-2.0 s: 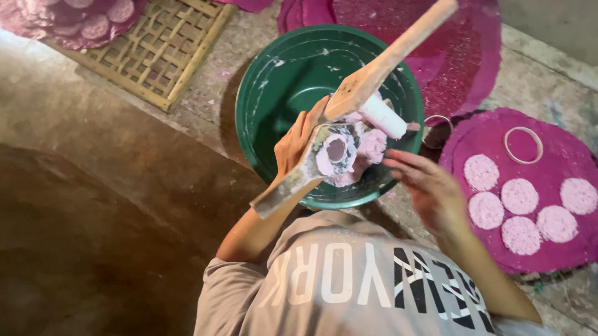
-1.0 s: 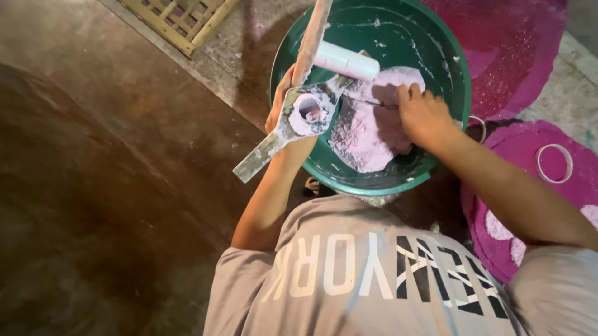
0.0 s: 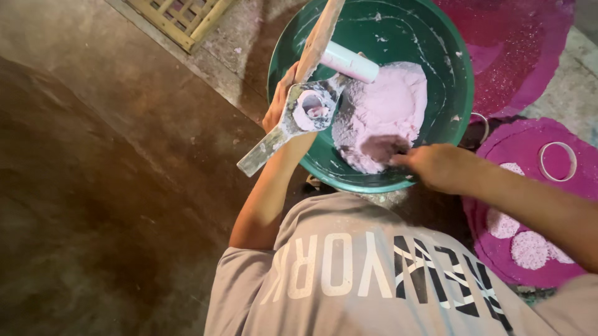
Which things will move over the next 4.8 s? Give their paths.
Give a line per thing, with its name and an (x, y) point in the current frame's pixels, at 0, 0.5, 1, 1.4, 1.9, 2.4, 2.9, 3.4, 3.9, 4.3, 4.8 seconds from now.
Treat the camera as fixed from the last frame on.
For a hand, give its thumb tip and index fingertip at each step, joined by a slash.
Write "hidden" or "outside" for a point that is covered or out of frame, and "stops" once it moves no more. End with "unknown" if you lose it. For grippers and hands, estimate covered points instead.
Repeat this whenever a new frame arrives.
wooden dough press with brass barrel: (310, 96) (365, 130) (347, 116) (349, 104) (361, 115) (331, 67) (327, 34) (515, 202) (577, 296) (581, 278) outside
long dough knife: (397, 159) (439, 146) (455, 150) (441, 144) (420, 150) (355, 145) (373, 135) (359, 114) stops
round tray with magenta mesh mat and dough discs: (542, 201) (542, 201) (542, 201) (542, 201) (542, 201) (542, 201) (542, 201) (542, 201) (542, 201) (542, 201) (476, 194)
left hand: (319, 101)/(303, 73) (364, 134)/(363, 98) (369, 148)/(366, 111) (366, 138)/(362, 90) (369, 126)/(366, 82) (344, 79)/(330, 53) (337, 58)/(309, 9) (435, 208)/(457, 187) (514, 299)/(538, 279) (574, 262)/(595, 242) (469, 135)/(464, 123)
right hand: (409, 169)/(394, 163) (446, 149)/(435, 145) (469, 173)/(463, 162) (472, 169)/(470, 160) (406, 157)/(410, 148) (383, 160)/(370, 133) (397, 152)/(383, 135) outside outside outside/(548, 294) (561, 323)/(572, 302)

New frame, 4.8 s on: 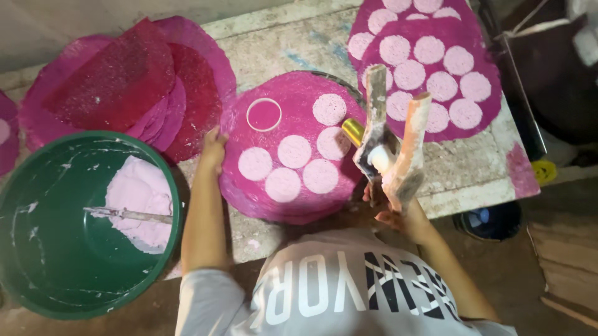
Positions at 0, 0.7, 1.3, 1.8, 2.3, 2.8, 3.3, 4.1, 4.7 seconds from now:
wooden dough press with brass barrel: (385, 159) (382, 144) (382, 152) (296, 170) (258, 139) (261, 128) (267, 136) (275, 129) (372, 139)
white ring mold: (263, 115) (278, 172) (287, 148) (286, 154) (286, 154) (286, 154) (286, 154) (286, 154) (277, 182)
round tray with magenta mesh mat and dough discs: (294, 149) (304, 160) stops
left hand: (227, 132)/(222, 123) (276, 200)/(254, 153) (283, 172)/(262, 133) (199, 139)/(234, 108) (192, 126)/(192, 120) (204, 111)/(204, 104) (206, 120)/(210, 112) (245, 148)/(235, 125) (286, 200)/(253, 163)
right hand: (374, 218)/(372, 190) (368, 209)/(362, 177) (368, 215)/(369, 195) (338, 164)/(328, 188) (280, 138)/(313, 170) (280, 132)/(310, 152) (285, 135)/(312, 163) (304, 153)/(304, 159) (403, 181)/(374, 175)

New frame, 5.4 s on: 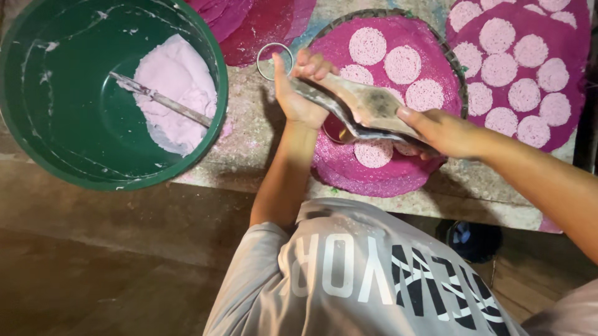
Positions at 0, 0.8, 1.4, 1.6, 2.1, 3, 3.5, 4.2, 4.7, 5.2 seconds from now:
wooden dough press with brass barrel: (369, 110) (348, 99) (351, 100) (359, 96) (364, 97) (474, 100) (511, 131) (357, 168) (243, 330) (84, 270)
white ring mold: (340, 126) (340, 126) (340, 126) (340, 126) (340, 126) (308, 89) (362, 149) stops
left hand: (272, 55)/(301, 67) (258, 53)/(279, 68) (278, 56)/(292, 68) (277, 53)/(293, 63) (325, 115)/(320, 93) (317, 114)/(271, 57) (294, 112)/(295, 92) (346, 194)/(344, 163) (224, 308)/(224, 293) (43, 307)/(71, 268)
right hand: (405, 112)/(406, 146) (374, 105)/(382, 121) (382, 103)/(391, 123) (389, 100)/(397, 120) (400, 108)/(399, 129) (486, 143)/(447, 139) (502, 166)/(469, 149) (404, 199)/(410, 169) outside/(279, 285) (179, 182)/(157, 176)

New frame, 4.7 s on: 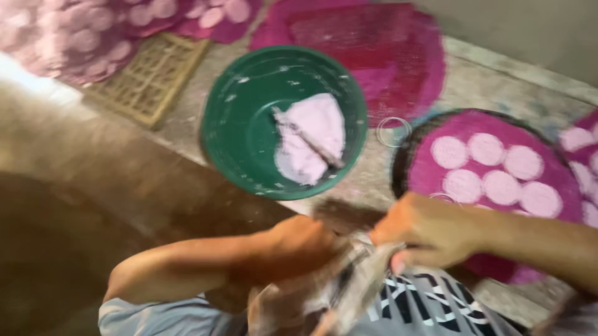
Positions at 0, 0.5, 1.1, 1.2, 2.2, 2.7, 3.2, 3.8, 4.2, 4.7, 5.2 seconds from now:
wooden dough press with brass barrel: (346, 280) (255, 188) (204, 133) (202, 129) (252, 138) (250, 138) (243, 135) (206, 118) (216, 104) (209, 84) (401, 175)
long dough knife: (306, 138) (306, 138) hidden hidden (333, 131) (327, 149) (308, 132) (304, 128) (302, 144) (312, 145) (284, 132)
left hand: (324, 266)/(325, 256) (221, 202)/(245, 186) (220, 139)/(205, 123) (221, 131)/(202, 115) (257, 155)/(246, 113) (265, 155)/(252, 121) (251, 151)/(225, 108) (228, 123)/(196, 95) (230, 118)/(190, 79) (227, 107)/(217, 89) (370, 197)/(384, 178)
right hand: (393, 274)/(393, 248) (342, 153)/(333, 143) (301, 140)/(297, 124) (298, 138)/(296, 131) (324, 130)/(327, 129) (312, 156)/(305, 152) (314, 138)/(308, 134) (291, 138)/(283, 125) (288, 151)/(276, 135) (304, 149)/(298, 129) (442, 144)/(456, 100)

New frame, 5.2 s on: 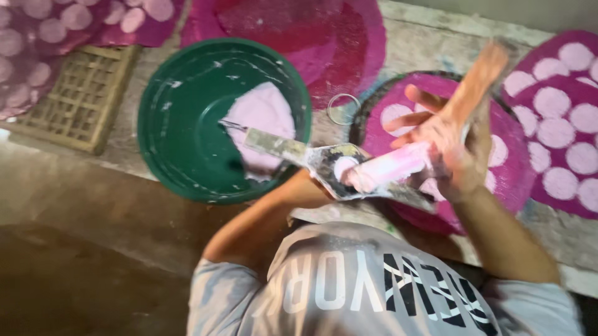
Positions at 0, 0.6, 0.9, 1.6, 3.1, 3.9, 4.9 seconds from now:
wooden dough press with brass barrel: (383, 166) (434, 155) (441, 164) (403, 162) (403, 153) (545, 164) (388, 137)
white ring mold: (399, 183) (399, 183) (399, 183) (399, 183) (399, 183) (379, 144) (378, 149)
left hand: (355, 191)/(365, 167) (433, 182)/(438, 151) (343, 132)/(381, 87) (331, 130)/(342, 127) (345, 103)/(369, 102) (381, 169)/(361, 118) (309, 98)/(331, 109)
right hand: (422, 131)/(429, 79) (526, 182)/(468, 166) (500, 179)/(472, 204) (435, 171)/(445, 202) (434, 175)/(424, 174) (571, 215)/(529, 172) (417, 142)/(418, 154)

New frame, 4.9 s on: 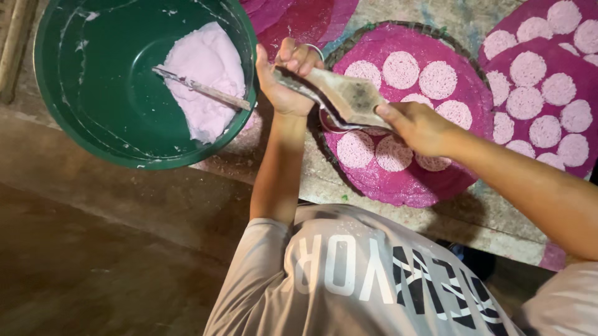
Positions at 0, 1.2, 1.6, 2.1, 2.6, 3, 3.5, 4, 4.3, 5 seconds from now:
wooden dough press with brass barrel: (350, 101) (354, 85) (361, 78) (381, 68) (453, 81) (481, 93) (483, 99) (484, 94) (426, 34) (272, 11)
white ring mold: (339, 115) (339, 115) (339, 115) (339, 115) (339, 115) (339, 115) (342, 109) (346, 113) (304, 121) hidden
left hand: (255, 46)/(282, 63) (282, 37)/(294, 49) (291, 24)/(307, 36) (323, 103)/(323, 79) (326, 130)/(334, 101) (330, 126)/(341, 95) (342, 135)/(331, 76) (350, 137)/(336, 79) (319, 152)/(289, 100) (324, 134)/(318, 99)
right hand: (382, 108)/(383, 119) (384, 91)/(393, 113) (394, 85)/(401, 106) (408, 93)/(397, 112) (467, 120)/(430, 131) (483, 135)/(442, 137) (484, 144)/(442, 143) (487, 141)/(443, 142) (434, 84)/(411, 85) (326, 26)/outside

